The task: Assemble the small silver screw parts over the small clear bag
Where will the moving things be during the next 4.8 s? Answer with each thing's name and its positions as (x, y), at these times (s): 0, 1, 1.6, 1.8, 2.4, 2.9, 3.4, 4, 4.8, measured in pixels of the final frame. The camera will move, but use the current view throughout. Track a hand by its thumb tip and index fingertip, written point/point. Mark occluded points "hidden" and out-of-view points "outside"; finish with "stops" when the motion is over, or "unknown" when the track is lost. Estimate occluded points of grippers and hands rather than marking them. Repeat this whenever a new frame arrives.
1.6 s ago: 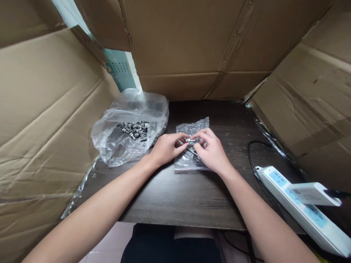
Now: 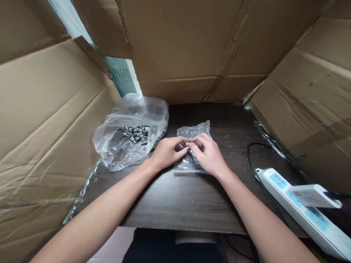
small silver screw assembly: (189, 145) (189, 145) (189, 145) (189, 144) (188, 144) (189, 144) (189, 142) (136, 132) hidden
left hand: (188, 149)/(192, 143) (188, 149)/(192, 143) (187, 149)/(191, 143) (188, 149)/(191, 143) (188, 148)/(192, 143) (188, 147)/(191, 142) (186, 145)/(189, 140) (138, 134)/(136, 133) (186, 153)/(189, 152)
right hand: (191, 144)/(189, 147) (191, 144)/(190, 146) (190, 144)/(190, 148) (192, 140)/(190, 148) (190, 144)/(190, 146) (190, 143)/(189, 146) (192, 139)/(188, 144) (204, 143)/(197, 145) (199, 150)/(197, 151)

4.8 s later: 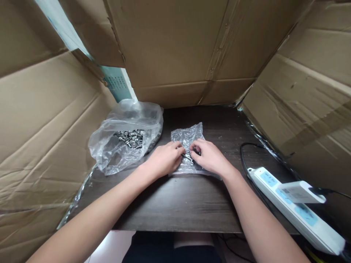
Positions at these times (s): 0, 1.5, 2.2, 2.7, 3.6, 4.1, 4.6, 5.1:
left hand: (180, 156)/(183, 154) (179, 154)/(183, 147) (176, 149)/(182, 142) (185, 155)/(185, 148) (180, 149)/(181, 148) stops
right hand: (192, 152)/(191, 153) (189, 156)/(189, 156) (190, 144)/(186, 138) (185, 148)/(186, 146) (185, 146)/(185, 143) (189, 151)/(185, 148) (185, 149)/(182, 146) (188, 144)/(186, 144)

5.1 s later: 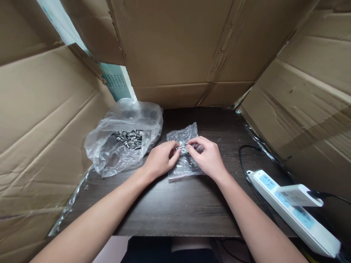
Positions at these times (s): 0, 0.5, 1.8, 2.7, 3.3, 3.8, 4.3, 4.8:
left hand: (179, 150)/(179, 149) (178, 148)/(178, 147) (181, 150)/(180, 150) (180, 150)/(181, 149) (179, 151)/(179, 151) (180, 150)/(180, 152) (180, 151)/(180, 154) (181, 152)/(178, 156)
right hand: (188, 145)/(186, 146) (191, 147)/(185, 146) (186, 147)/(189, 146) (184, 149)/(183, 145) (184, 149)/(181, 147) (186, 150)/(180, 148) (185, 150)/(180, 147) (187, 143)/(189, 159)

